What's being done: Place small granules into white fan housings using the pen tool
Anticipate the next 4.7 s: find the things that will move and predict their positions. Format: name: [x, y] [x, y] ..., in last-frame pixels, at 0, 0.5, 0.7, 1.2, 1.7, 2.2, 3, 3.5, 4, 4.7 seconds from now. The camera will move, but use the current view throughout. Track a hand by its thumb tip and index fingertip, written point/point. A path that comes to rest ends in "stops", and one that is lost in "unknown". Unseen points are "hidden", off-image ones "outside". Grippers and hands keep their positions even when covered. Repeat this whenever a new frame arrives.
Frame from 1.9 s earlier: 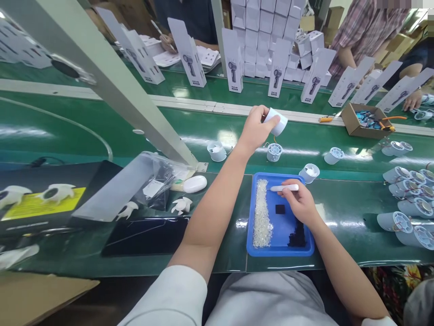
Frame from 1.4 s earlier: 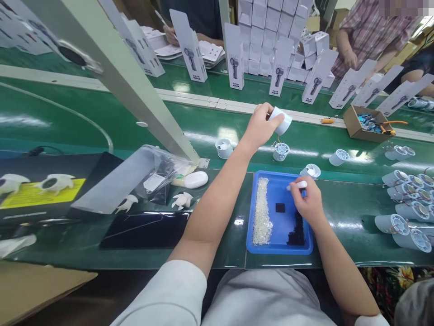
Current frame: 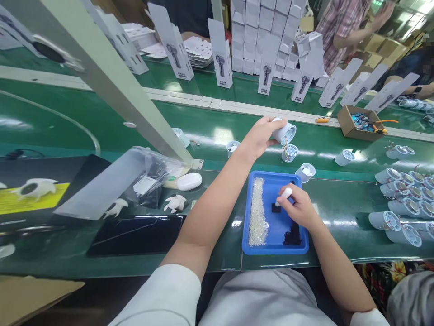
white pen tool: [284, 196] [317, 177] [318, 177] [302, 175] [302, 178] [303, 174] [285, 190] [280, 190] [286, 189] [281, 193]
white fan housing: [284, 131] [302, 149] [305, 149] [312, 155] [313, 158] [310, 153] [257, 152] [262, 152] [272, 152] [272, 152]
white fan housing: [233, 148] [233, 148] [233, 148] [233, 148] [233, 148] [233, 148] [233, 148] [273, 154] [269, 132] [271, 124]
left hand: [287, 118]/[277, 124] [304, 136]/[295, 143] [306, 140]/[297, 146] [301, 133]/[288, 149] [297, 139]/[287, 152] [312, 140]/[298, 152] [255, 160]/[260, 144] [281, 162]/[277, 148] [278, 124]/[268, 124] [281, 110]/[269, 114]
right hand: [280, 195]/[282, 198] [316, 179]/[315, 174] [318, 179]/[316, 173] [303, 179]/[294, 179] [306, 181]/[289, 183] [307, 179]/[293, 177] [279, 190]/[282, 189] [274, 190]/[277, 189] [281, 188]/[281, 188] [277, 193]/[278, 194]

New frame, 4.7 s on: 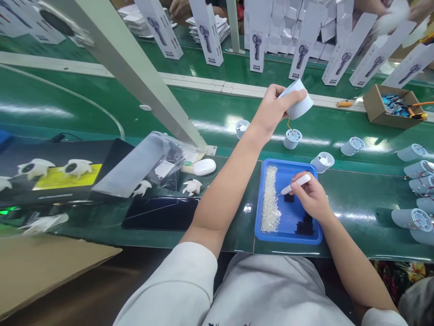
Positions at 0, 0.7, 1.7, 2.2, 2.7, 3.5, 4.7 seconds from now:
white pen tool: [296, 184] [299, 178] [324, 170] [304, 179] [303, 180] [308, 182] [333, 169]
white fan housing: [296, 100] [299, 104] [307, 106] [305, 108] [300, 106] [305, 109] [357, 113]
left hand: [300, 90]/[287, 96] [307, 96]/[293, 99] [309, 99]/[295, 99] [307, 99]/[295, 100] [306, 95]/[293, 98] [309, 98]/[298, 99] [314, 121]/[310, 127]
right hand: [291, 183]/[292, 184] [291, 180]/[295, 183] [317, 167]/[320, 171] [298, 179]/[300, 179] [296, 179]/[298, 180] [301, 179]/[304, 183] [333, 174]/[335, 170]

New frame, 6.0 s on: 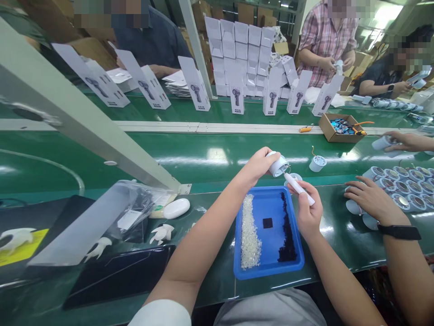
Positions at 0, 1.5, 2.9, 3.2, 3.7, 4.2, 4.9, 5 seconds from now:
white pen tool: [298, 188] [287, 189] [269, 206] [269, 207] [269, 208] [277, 205] [291, 196] [291, 196]
white fan housing: [278, 164] hidden [319, 160] stops
white fan housing: [259, 159] [259, 159] [266, 128] [270, 130] [277, 127] stops
left hand: [279, 154]/[274, 159] [264, 174]/[267, 163] [254, 124]/[257, 127] [256, 126]/[260, 129] [260, 125]/[261, 128] [261, 124]/[261, 127] [263, 127]/[261, 131] [263, 127]/[260, 131]
right hand: [301, 193]/[297, 183] [283, 192]/[280, 202] [267, 203]/[267, 207] [265, 203]/[267, 207] [264, 207]/[266, 208] [273, 201]/[275, 207] [293, 183]/[294, 194] [291, 184]/[294, 195]

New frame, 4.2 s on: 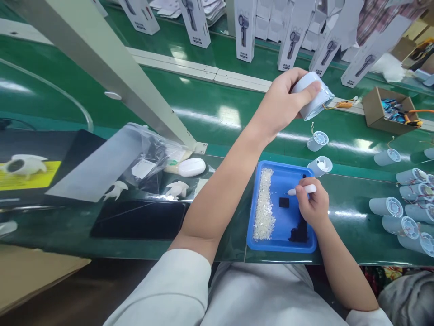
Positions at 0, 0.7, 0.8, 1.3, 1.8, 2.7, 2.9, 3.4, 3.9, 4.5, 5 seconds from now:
white pen tool: [302, 190] [320, 184] [320, 184] [327, 182] [324, 182] [315, 190] [310, 196] [332, 180] [342, 178] [319, 175] [327, 178]
white fan housing: [313, 96] [311, 99] [312, 98] [313, 100] [313, 103] [310, 99] [311, 105] [315, 131] [324, 142] [337, 156] [342, 155]
left hand: [319, 83]/[318, 87] [320, 89]/[317, 94] [320, 89]/[315, 93] [321, 86]/[316, 93] [322, 89]/[316, 96] [317, 87]/[313, 94] [320, 90]/[316, 97] [322, 125]/[319, 127] [330, 135]/[327, 138] [339, 126]/[316, 145] [349, 139]/[331, 148]
right hand: [298, 185]/[298, 191] [328, 171]/[322, 183] [326, 173]/[322, 184] [339, 164]/[333, 179] [322, 171]/[322, 183] [305, 182]/[310, 194] [301, 186]/[306, 196] [334, 183]/[337, 181] [346, 184]/[343, 176] [317, 182]/[303, 177] [326, 183]/[309, 178]

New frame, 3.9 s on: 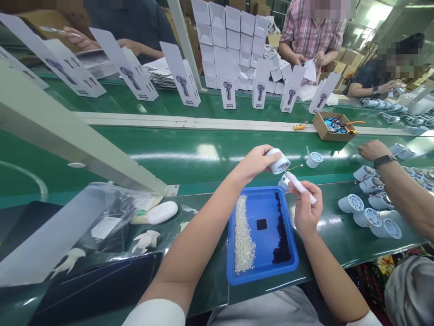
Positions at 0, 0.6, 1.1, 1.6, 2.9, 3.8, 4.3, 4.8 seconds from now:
white pen tool: [300, 187] [284, 189] [290, 190] hidden [269, 202] [282, 198] [286, 197] [278, 203]
white fan housing: [278, 161] [287, 172] [291, 169] [271, 156] [263, 166] stops
white fan housing: [285, 183] [285, 183] [285, 183] [285, 183] [242, 138] [252, 145] [251, 145] [257, 148]
left hand: [282, 155]/[280, 158] [283, 148]/[269, 166] [293, 156]/[282, 165] [271, 163]/[265, 151] [242, 127]/[227, 130] [256, 136]/[239, 136] [255, 136]/[240, 137] [260, 141]/[247, 139]
right hand: [304, 192]/[301, 186] [282, 196]/[273, 194] [288, 195]/[276, 194] unknown

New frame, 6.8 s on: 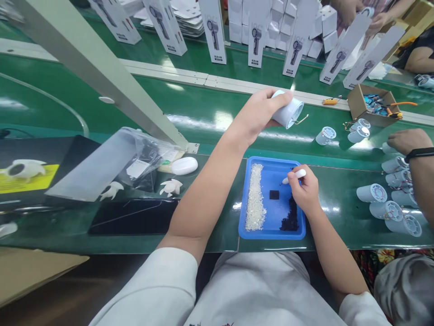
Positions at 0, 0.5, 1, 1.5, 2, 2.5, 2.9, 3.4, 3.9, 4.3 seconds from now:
white pen tool: [294, 177] [293, 179] [284, 189] [317, 167] [315, 170] [314, 171] [317, 171] [316, 170] [313, 170] [312, 170]
white fan housing: [288, 110] [284, 107] [289, 124] [292, 133] [289, 125] [289, 118] [283, 105] [281, 99] [282, 96] [288, 102]
left hand: [293, 92]/[291, 102] [286, 92]/[289, 99] [291, 110]/[292, 115] [295, 120]/[295, 126] [286, 109]/[289, 114] [280, 102]/[289, 109] [272, 87]/[282, 92] [270, 75]/[281, 82] [270, 72]/[278, 77] [278, 75]/[278, 84]
right hand: [289, 171]/[290, 180] [285, 175]/[288, 183] [279, 187]/[280, 191] [318, 172]/[322, 167] [322, 169]/[319, 168] [322, 168]/[317, 170] [328, 167]/[322, 168] [328, 165]/[323, 168] [323, 165]/[320, 167] [320, 165]/[317, 167]

